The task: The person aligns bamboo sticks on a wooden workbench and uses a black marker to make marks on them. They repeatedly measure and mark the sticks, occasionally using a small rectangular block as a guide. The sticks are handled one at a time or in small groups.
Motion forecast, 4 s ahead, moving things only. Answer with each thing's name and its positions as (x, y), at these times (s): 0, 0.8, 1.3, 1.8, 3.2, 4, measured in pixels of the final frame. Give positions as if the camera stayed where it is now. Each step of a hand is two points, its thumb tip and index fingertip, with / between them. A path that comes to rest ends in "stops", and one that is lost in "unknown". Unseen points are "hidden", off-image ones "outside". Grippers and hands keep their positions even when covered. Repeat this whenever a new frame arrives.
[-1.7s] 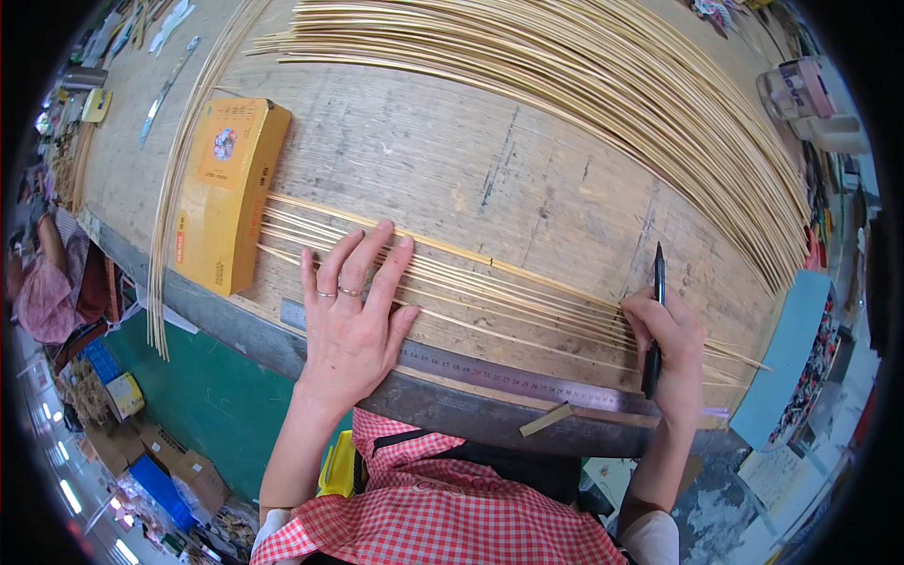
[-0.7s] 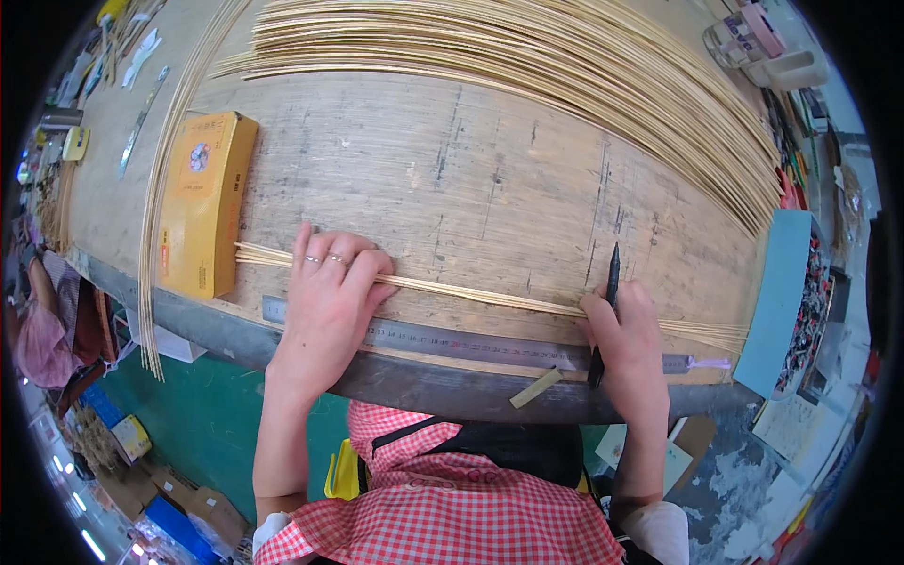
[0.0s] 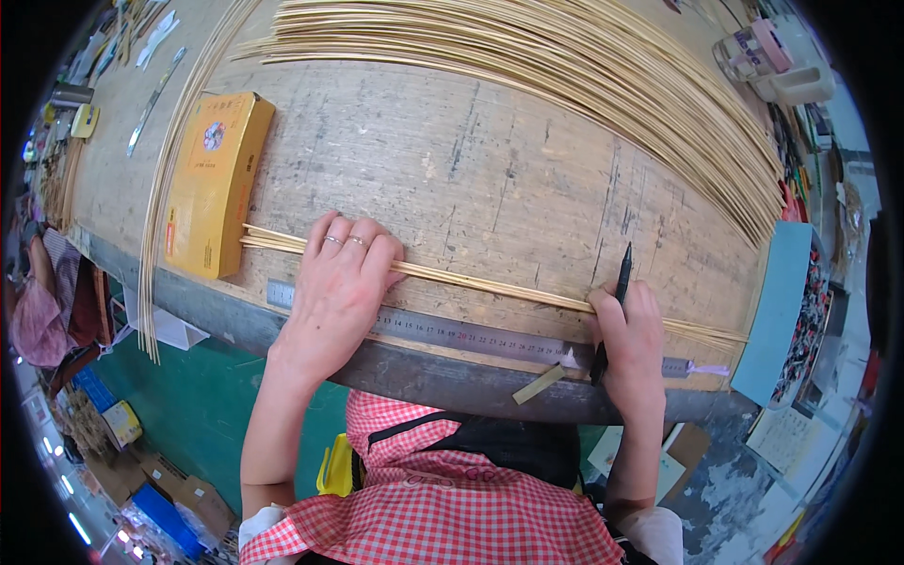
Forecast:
black marker pen: (613, 314) (636, 334) (662, 338) (649, 328) (643, 276) (761, 326)
bundle of bamboo sticks: (487, 285) (466, 327) (474, 319) (480, 294) (476, 275) (260, 236)
left hand: (387, 272)/(389, 255) (356, 336)/(343, 316) (355, 322)/(336, 303) (390, 296)/(379, 279) (388, 268)/(404, 238) (180, 351)/(174, 356)
right hand: (597, 322)/(601, 309) (591, 338)/(601, 308) (607, 328)/(620, 300) (608, 320)/(619, 299) (615, 273)/(622, 263) (766, 274)/(777, 262)

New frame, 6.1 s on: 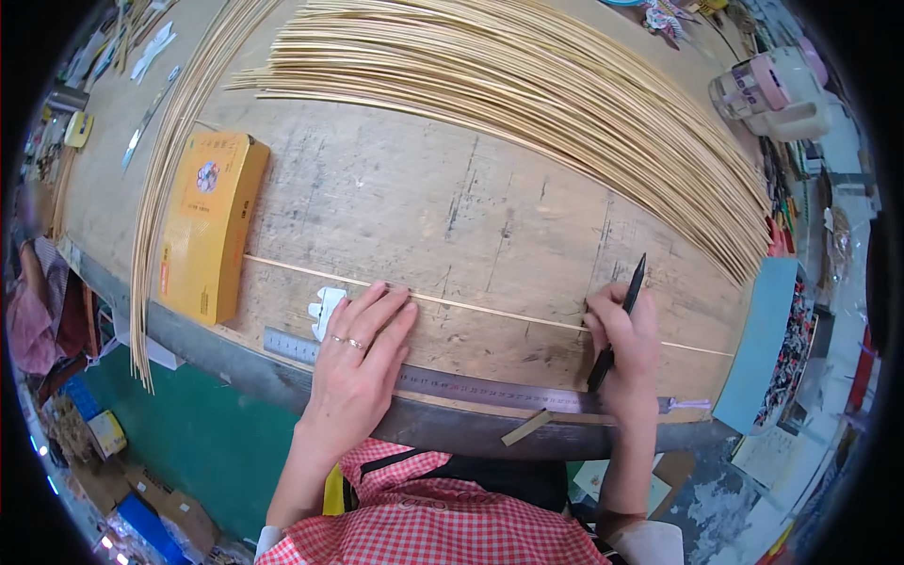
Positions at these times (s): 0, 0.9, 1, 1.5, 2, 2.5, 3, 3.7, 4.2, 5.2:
black marker pen: (619, 322) (590, 311) (579, 326) (579, 334) (643, 181) (652, 277) (620, 328) (632, 185) (641, 311) (645, 211)
thin bamboo stick with black mark: (473, 308) (462, 304) (463, 303) (458, 303) (454, 302) (460, 304) (456, 300) (454, 303) (460, 301) hidden
thin bamboo stick: hidden hidden hidden hidden hidden (471, 213) (464, 291) (461, 299) (462, 296) hidden
thin bamboo stick: hidden hidden hidden hidden hidden hidden hidden hidden (468, 257) (464, 292)
left hand: (397, 350)/(416, 310) (403, 349)/(421, 302) (404, 349)/(423, 300) (402, 353)/(415, 300) (395, 351)/(410, 298) (400, 350)/(415, 299) (399, 348)/(414, 295) (391, 348)/(409, 296) (403, 345)/(414, 293) (388, 346)/(406, 290)
right hand: (592, 330)/(594, 303) (573, 320)/(571, 302) (563, 338)/(561, 324) (563, 346)/(554, 328) (622, 174)/(622, 161) (625, 271)/(631, 261) (595, 329)/(601, 317) (620, 187)/(623, 181) (611, 307)/(616, 298) (620, 197)/(625, 187)

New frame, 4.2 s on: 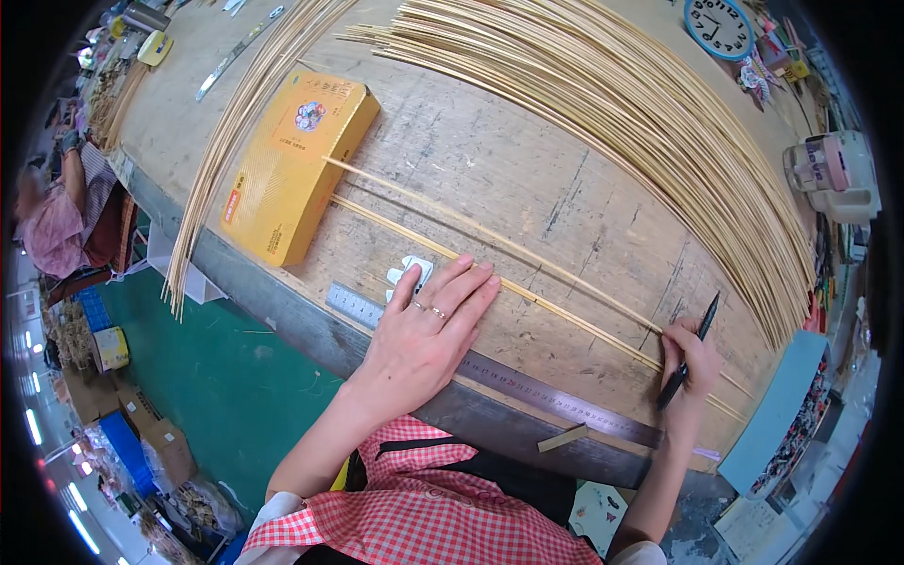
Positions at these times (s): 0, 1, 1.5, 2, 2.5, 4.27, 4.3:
black marker pen: (689, 350) (714, 257) (725, 257) (701, 361) (686, 360) (704, 261) (703, 248)
thin bamboo stick: (544, 261) (539, 293) (541, 292) hidden hidden hidden hidden
right hand: (664, 340)/(671, 333) (695, 239)/(702, 230) (706, 241)/(711, 240) (678, 350)/(684, 339) (660, 352)/(669, 340) (679, 265)/(685, 252) (682, 245)/(690, 234)

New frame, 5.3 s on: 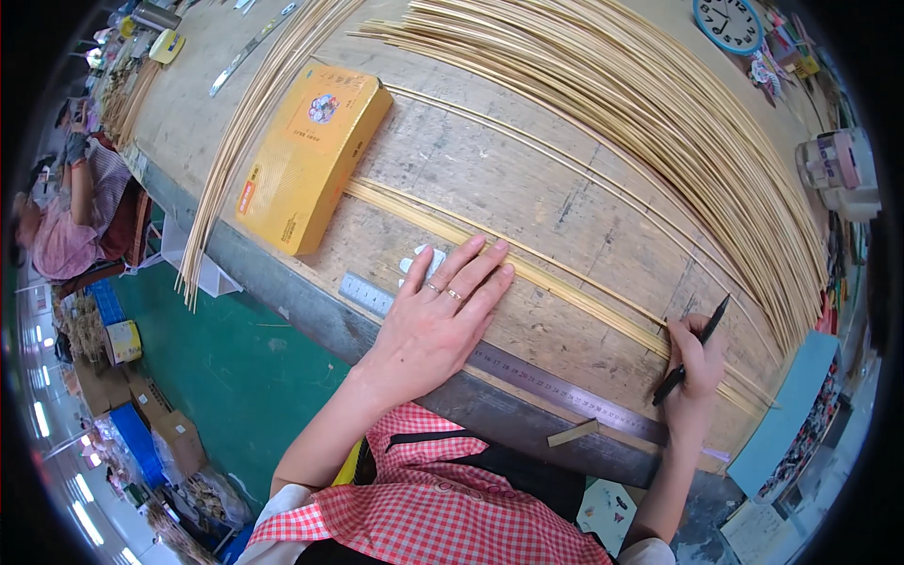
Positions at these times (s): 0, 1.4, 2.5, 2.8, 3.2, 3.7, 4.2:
black marker pen: (692, 350) (713, 354) (730, 279) (729, 337) (701, 339) (706, 255) (705, 327)
thin bamboo stick: (593, 179) (583, 260) hidden hidden hidden hidden hidden
thin bamboo stick: (597, 172) (597, 172) (597, 177) (604, 254) (583, 273) hidden hidden
thin bamboo stick: hidden hidden (616, 174) (616, 174) (616, 174) (610, 177) (592, 254)
right hand: (675, 345)/(673, 321) (693, 352)/(692, 330) (710, 274)/(712, 264) (710, 340)/(710, 321) (680, 342)/(683, 325) (686, 248)/(691, 239) (683, 322)/(687, 317)

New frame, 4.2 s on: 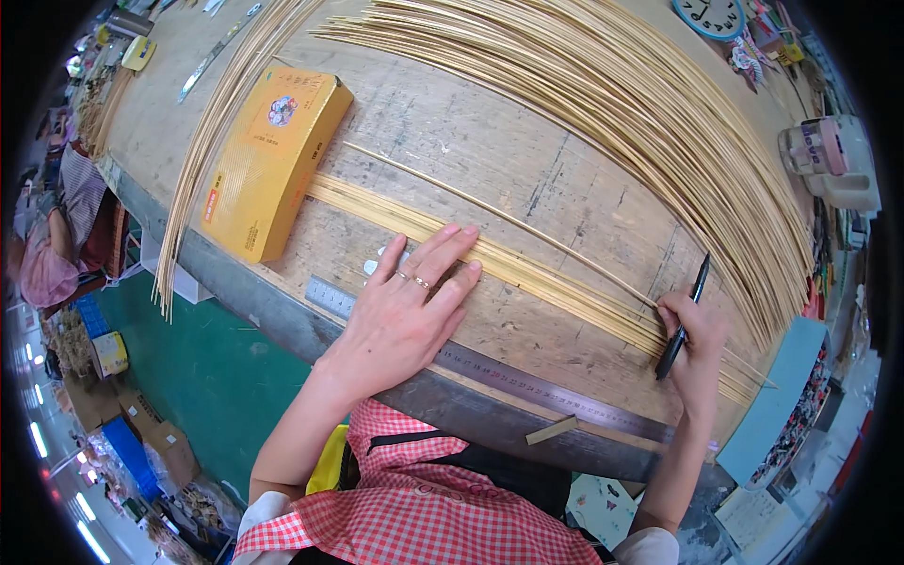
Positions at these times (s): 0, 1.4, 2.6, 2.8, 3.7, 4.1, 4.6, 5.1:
black marker pen: (685, 318) (715, 241) (682, 330) (722, 267) (734, 327) (689, 331) (689, 329) (710, 240)
right hand: (661, 313)/(665, 307) (695, 232)/(699, 221) (659, 330)/(659, 307) (695, 252)/(704, 238) (714, 315)/(715, 297) (676, 334)/(670, 312) (666, 323)/(669, 307) (689, 231)/(698, 227)

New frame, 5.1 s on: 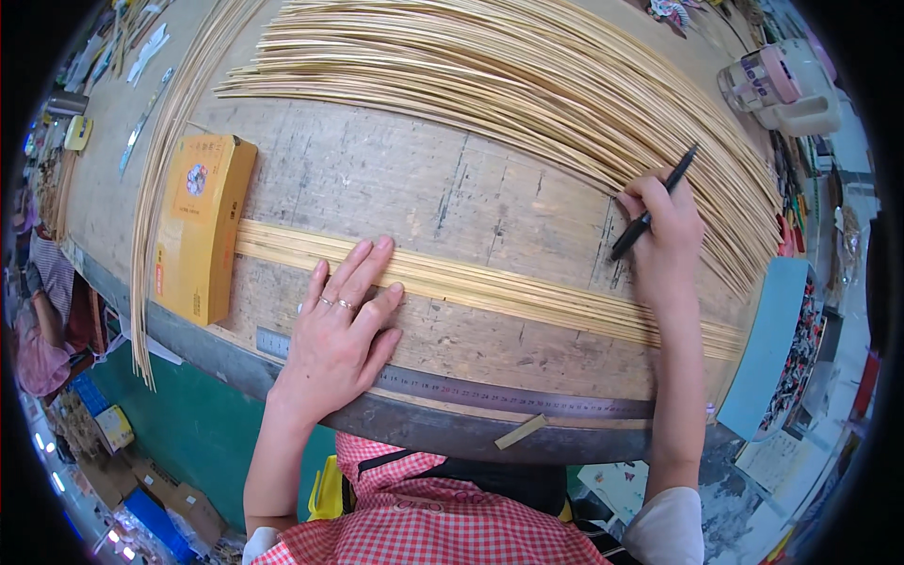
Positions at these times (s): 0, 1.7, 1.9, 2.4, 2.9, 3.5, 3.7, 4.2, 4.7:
black marker pen: (654, 203) (548, 349) (545, 350) (544, 342) (550, 339) (532, 355) (522, 343) (515, 346) (503, 344)
left hand: (385, 333)/(396, 294) (391, 332)/(396, 286) (390, 331)/(398, 270) (370, 292)/(396, 259) (376, 284)/(394, 257) (373, 284)/(392, 260) (381, 289)/(399, 262) (382, 291)/(398, 263) (419, 370)/(441, 338)
right hand: (629, 200)/(638, 193) (543, 356)/(516, 314) (536, 353)/(510, 309) (536, 344)/(510, 301) (537, 338)/(518, 296) (531, 356)/(505, 306) (519, 351)/(488, 302) (511, 357)/(484, 308) (495, 357)/(478, 302)

